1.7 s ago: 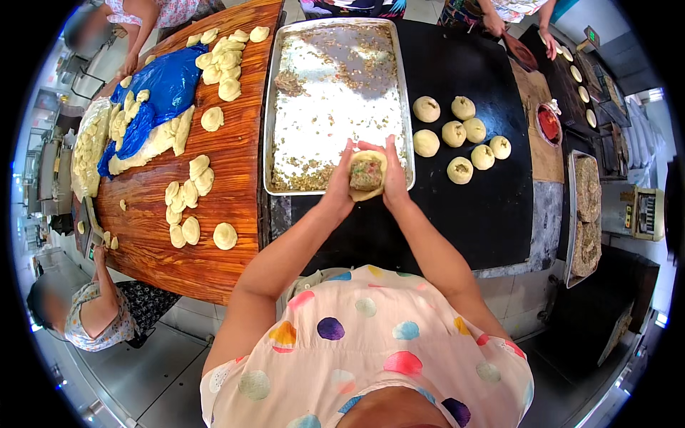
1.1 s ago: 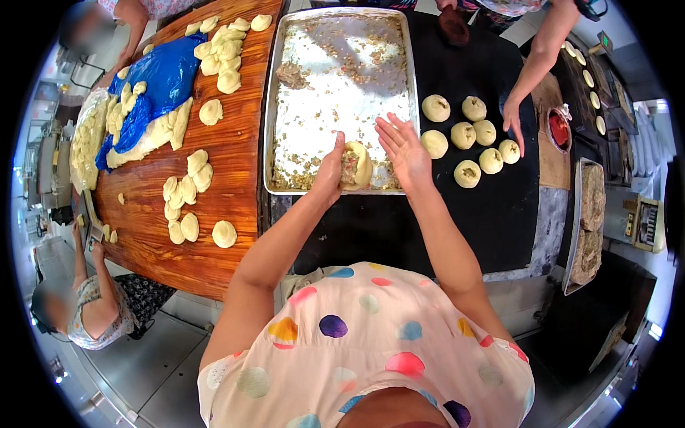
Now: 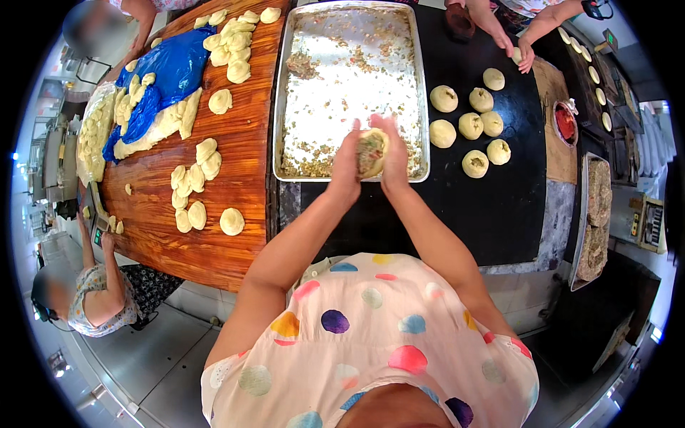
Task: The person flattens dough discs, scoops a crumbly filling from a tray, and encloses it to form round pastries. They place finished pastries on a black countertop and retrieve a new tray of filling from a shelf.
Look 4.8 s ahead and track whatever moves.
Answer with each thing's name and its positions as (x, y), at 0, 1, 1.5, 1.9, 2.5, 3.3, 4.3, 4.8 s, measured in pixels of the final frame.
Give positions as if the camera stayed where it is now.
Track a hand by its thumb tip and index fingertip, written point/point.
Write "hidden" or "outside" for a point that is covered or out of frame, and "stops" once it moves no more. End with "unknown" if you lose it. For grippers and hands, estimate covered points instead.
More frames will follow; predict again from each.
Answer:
round filled pastry: (371, 153) (365, 164) (363, 159) (370, 154) (369, 164) (373, 142) (397, 174) (391, 171)
left hand: (353, 123)/(369, 131) (364, 128)/(365, 143) (344, 141)/(360, 141) (327, 128)/(364, 128) (350, 118)/(383, 132) (361, 126)/(373, 120) (381, 149)/(397, 146) (336, 119)/(372, 109)
right hand: (398, 124)/(378, 120) (375, 138)/(363, 131) (363, 143)/(361, 131) (409, 127)/(368, 129) (392, 126)/(361, 134) (353, 165)/(394, 113) (389, 159)/(390, 140) (365, 174)/(376, 147)

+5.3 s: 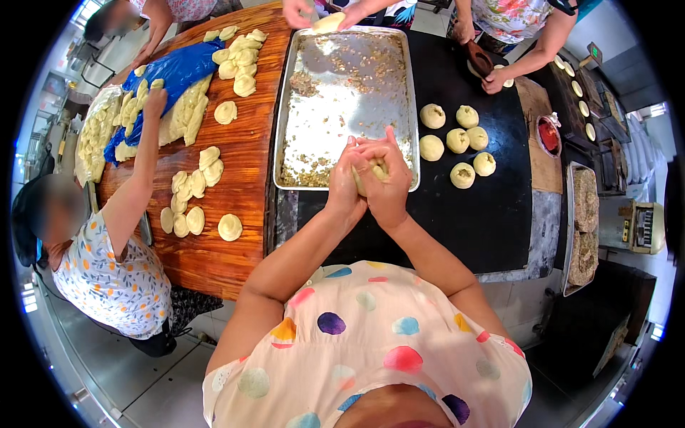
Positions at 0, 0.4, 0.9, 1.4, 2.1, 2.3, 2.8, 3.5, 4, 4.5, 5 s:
round filled pastry: (371, 174) (361, 180) (357, 181) (344, 180) (337, 186) (340, 188) (366, 190) (385, 177) (436, 122) (465, 117) (465, 117)
left hand: (346, 141)/(368, 141) (348, 137)/(376, 148) (336, 144)/(368, 157) (324, 135)/(377, 152) (317, 150)/(352, 162) (319, 152)/(357, 165) (345, 154)/(376, 163) (369, 133)/(404, 149) (372, 129)/(380, 138) (328, 154)/(337, 163) (310, 197)/(316, 202)
right hand: (355, 158)/(361, 146) (345, 173)/(347, 147) (379, 156)/(358, 140) (360, 185)/(364, 173) (355, 187)/(358, 180) (420, 128)/(421, 121) (365, 172)/(362, 173) (390, 157)/(385, 157) (447, 111)/(440, 111) (483, 111)/(485, 112) (481, 142)/(477, 144)

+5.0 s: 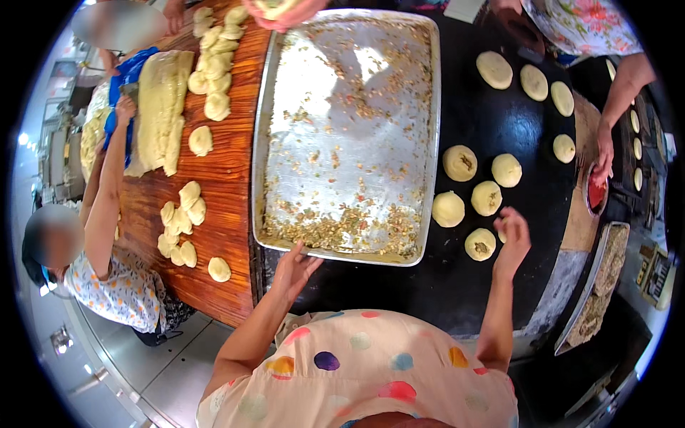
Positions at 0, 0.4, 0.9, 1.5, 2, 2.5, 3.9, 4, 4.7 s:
metal tray with filling crumbs: (348, 137) (349, 159) (361, 219) (381, 251) (534, 333) (581, 396) hidden hidden hidden
left hand: (300, 242)/(308, 243) (307, 259)/(311, 256) (256, 290)/(284, 276) (298, 289)/(303, 276) (458, 354)/(464, 335) (560, 382)/(563, 374) unknown
right hand: (513, 216)/(508, 212) (414, 280)/(414, 263) (413, 314)/(420, 303) (413, 346)/(418, 340) (510, 394)/(511, 393) outside/(547, 421) unknown

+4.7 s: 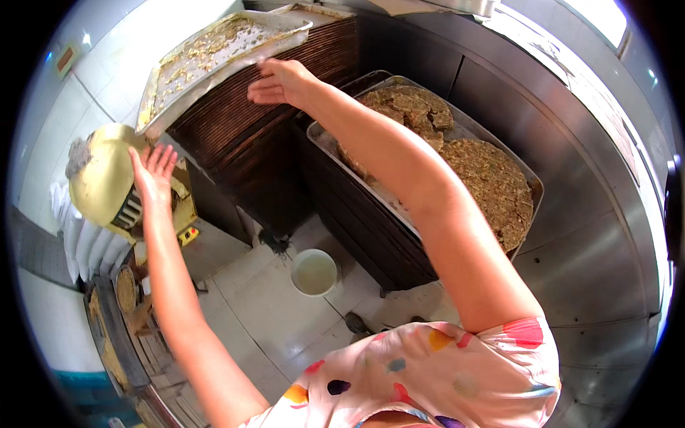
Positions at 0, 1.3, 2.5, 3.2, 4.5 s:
metal tray with slabs of filling: hidden (296, 318) (333, 281) (323, 276) outside
left hand: (134, 153)/(151, 152) (382, 332)/(374, 322) (427, 310)/(419, 307) (417, 306)/(420, 308) outside
right hand: (260, 61)/(259, 74) (309, 187)/(307, 195) (227, 237)/(232, 240) (223, 222)/(231, 228) outside

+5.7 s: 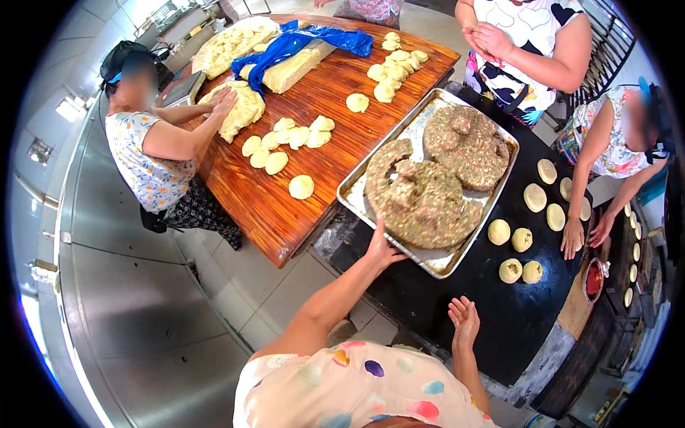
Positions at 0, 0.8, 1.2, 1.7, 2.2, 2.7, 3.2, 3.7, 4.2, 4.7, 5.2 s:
metal tray with slabs of filling: (430, 180) (444, 154) stops
pale dough disc: (358, 103) (358, 103) (358, 103) (358, 103) (358, 103) (358, 103) (358, 103) (364, 110) (360, 117) (434, 290) (437, 274)
pale dough disc: (318, 138) (318, 138) (318, 138) (318, 138) (318, 138) (318, 138) (318, 138) (311, 141) (339, 199) (398, 258) (404, 240)
left hand: (378, 216)/(398, 229) (440, 253)/(433, 238) (432, 209)/(440, 233) (332, 159)/(351, 174) (313, 180)/(303, 183) (311, 134)/(305, 136) (345, 121)/(334, 117) (316, 144)/(312, 139) (343, 195)/(346, 197) (401, 260)/(403, 249) (391, 232)/(396, 222)
right hand: (471, 306)/(459, 301) (418, 272)/(420, 263) (429, 234)/(426, 231) (467, 246)/(457, 243) (392, 223)/(387, 221) (393, 234)/(390, 232) (382, 168)/(379, 169) (366, 104)/(379, 106) (364, 120)/(376, 122) (433, 285)/(441, 284) (459, 267)/(476, 280)

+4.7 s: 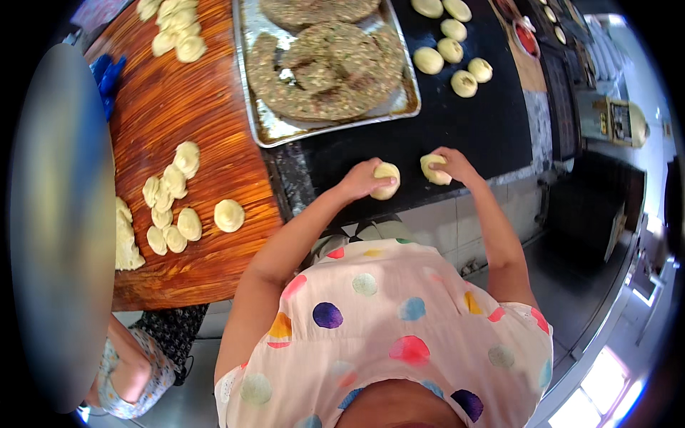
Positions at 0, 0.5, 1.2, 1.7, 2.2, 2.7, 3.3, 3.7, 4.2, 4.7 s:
pale dough disc: (435, 169) (424, 153) (446, 151) (439, 150) (439, 154) (449, 159) (317, 162) (288, 189) (310, 149) (342, 117)
pale dough disc: (384, 180) (377, 168) stops
chunk of crumbly filling: hidden hidden hidden hidden hidden (349, 78) (349, 78) (343, 70) (373, 80) (346, 106)
left hand: (389, 181)/(377, 166) (359, 172)/(351, 159) (381, 184)/(371, 169) (429, 181)/(430, 148) (435, 153)/(426, 133) (441, 138)/(425, 113) (310, 152)/(316, 144) (284, 177)/(287, 169) (301, 138)/(312, 131) (323, 86)/(345, 79)
right hand: (428, 165)/(430, 155) (429, 127)/(451, 122) (415, 123)/(433, 108) (468, 149)/(474, 144) (435, 153)/(441, 152) (451, 152)/(444, 144) (369, 104)/(383, 77) (337, 86)/(361, 58) (367, 86)/(377, 66) (348, 125)/(362, 70)

